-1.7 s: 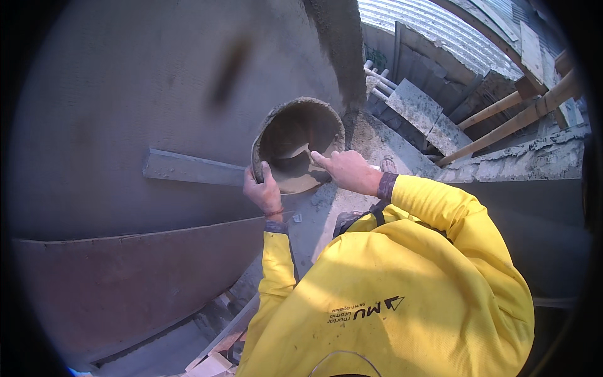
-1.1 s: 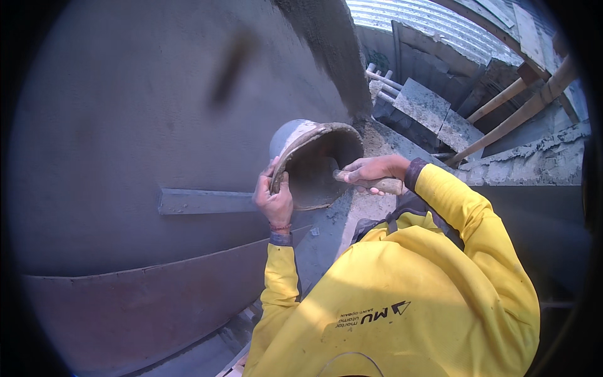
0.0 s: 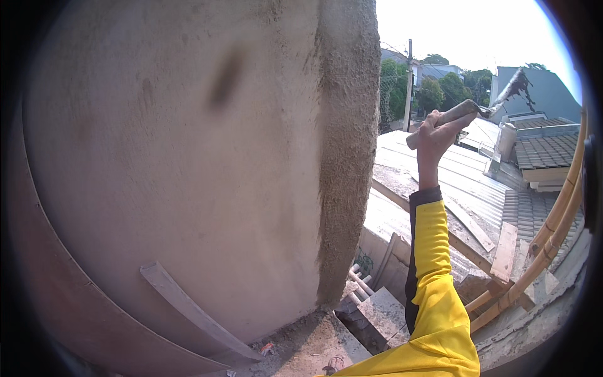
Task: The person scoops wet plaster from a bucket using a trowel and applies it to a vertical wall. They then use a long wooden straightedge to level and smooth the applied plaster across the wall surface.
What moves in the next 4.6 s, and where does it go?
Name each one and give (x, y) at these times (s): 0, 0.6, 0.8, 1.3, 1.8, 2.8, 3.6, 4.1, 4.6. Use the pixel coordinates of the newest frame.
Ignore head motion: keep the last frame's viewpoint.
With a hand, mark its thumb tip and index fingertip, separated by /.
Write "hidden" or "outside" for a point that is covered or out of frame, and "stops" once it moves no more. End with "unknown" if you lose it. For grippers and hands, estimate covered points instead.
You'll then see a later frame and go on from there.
wooden-handled trowel: (479, 109) hidden hidden hidden hidden hidden outside outside outside
long straightedge board: (196, 318) (196, 318) (196, 318) (196, 318) (196, 318) (196, 318) (206, 320) (211, 326) (212, 326)
left hand: (249, 376)/outside outside outside outside outside outside (170, 284)/(149, 287) (171, 286)/(151, 291) (181, 292)/(165, 294)
right hand: (434, 135)/(459, 125) (380, 375)/(384, 366) (379, 375)/(382, 365) (380, 376)/(382, 365) outside outside outside outside outside

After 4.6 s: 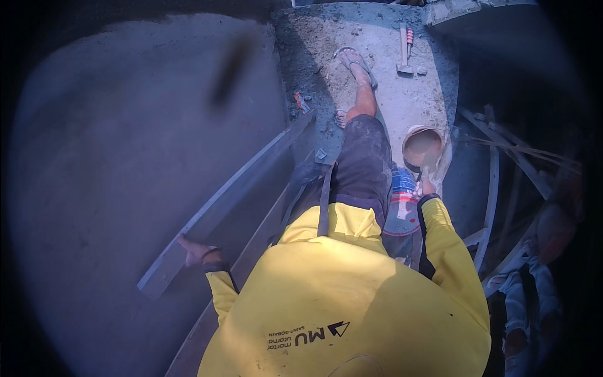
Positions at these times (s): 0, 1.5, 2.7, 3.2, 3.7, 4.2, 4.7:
wooden-handled trowel: (429, 166) (272, 166) (337, 48) (252, 123) (274, 113) (270, 139) (295, 108)
long straightedge board: (222, 200) (156, 274) (154, 236) (153, 270) (158, 320) (158, 343) (179, 334)
left hand: (178, 232)/(188, 245) (133, 303)/(134, 288) (150, 374)/(120, 345) (150, 372)/(125, 356) outside outside outside
right hand: (425, 169)/(419, 180) (280, 184)/(284, 170) (333, 85)/(343, 70) (282, 169)/(288, 152) (308, 165)/(320, 139) (294, 173)/(302, 156) (315, 132)/(315, 115)

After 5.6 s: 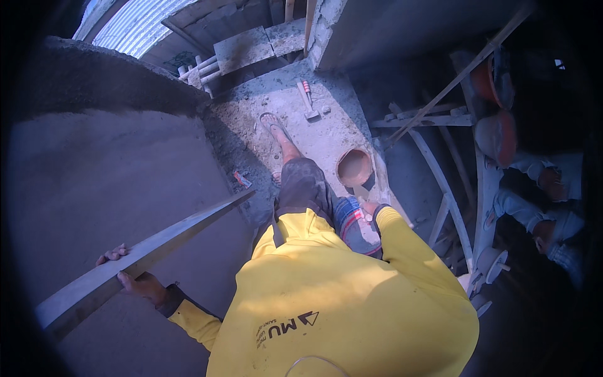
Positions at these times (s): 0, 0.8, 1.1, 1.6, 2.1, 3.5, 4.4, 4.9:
long straightedge board: (151, 253) (171, 317) (183, 315) (182, 243) (177, 164) (71, 141) hidden hidden
left hand: (121, 274)/(103, 254) (169, 303)/(161, 309) (177, 329)/(180, 323) (174, 335)/(174, 322) (171, 290)/(182, 304) (183, 286)/(153, 307) unknown
right hand: (359, 201)/(365, 201) (322, 139)/(320, 138) (255, 141)/(259, 140) (190, 120)/(196, 142) (177, 74)/(202, 71) (59, 74)/(70, 51) unknown

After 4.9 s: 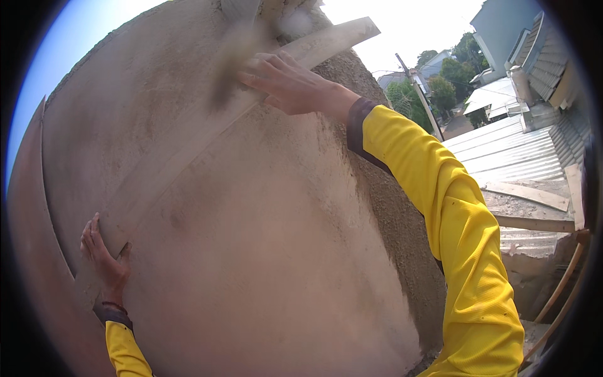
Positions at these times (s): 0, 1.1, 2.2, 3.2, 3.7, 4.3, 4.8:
long straightedge board: (198, 132) (196, 87) (216, 99) (234, 156) (234, 129) (227, 147) (258, 202)
left hand: (120, 246)/(95, 215) (96, 183)/(87, 155) (124, 198)/(107, 169) (144, 273)/(116, 248) (156, 233)/(133, 203) (153, 251)/(128, 226) (176, 307)/(144, 289)
right hand: (265, 100)/(235, 73) (244, 76)/(224, 56) (268, 82)/(246, 63) (267, 142)/(240, 124) (290, 104)/(265, 82) (286, 119)/(260, 98) (293, 183)/(260, 169)

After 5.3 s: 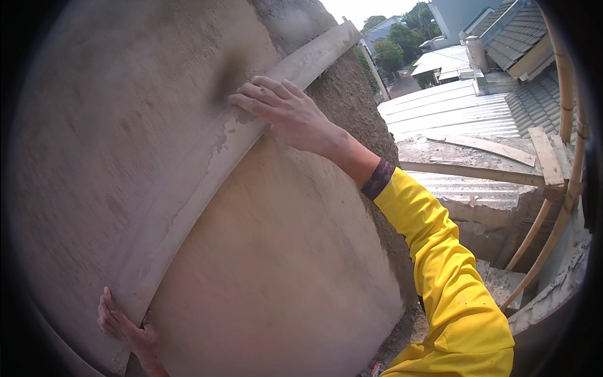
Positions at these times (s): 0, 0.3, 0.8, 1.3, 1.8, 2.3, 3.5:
long straightedge board: (209, 165) (212, 179) (251, 199) (231, 123) (265, 178) (291, 231) (179, 99)
left hand: (146, 307)/(106, 291) (155, 312)/(117, 299) (181, 335)/(141, 326) (153, 281)/(112, 261) (190, 325)/(153, 318) (218, 364)/(189, 361) (103, 259)/(70, 234)
right hand: (271, 117)/(234, 96) (271, 132)/(233, 109) (288, 170)/(250, 153) (284, 96)/(260, 67) (300, 164)/(273, 140) (308, 237)/(284, 228) (240, 74)/(211, 42)

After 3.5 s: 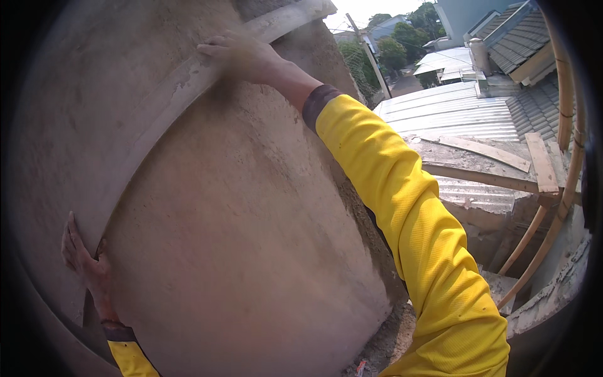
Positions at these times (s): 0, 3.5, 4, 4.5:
long straightedge board: (170, 104) hidden hidden (155, 265)

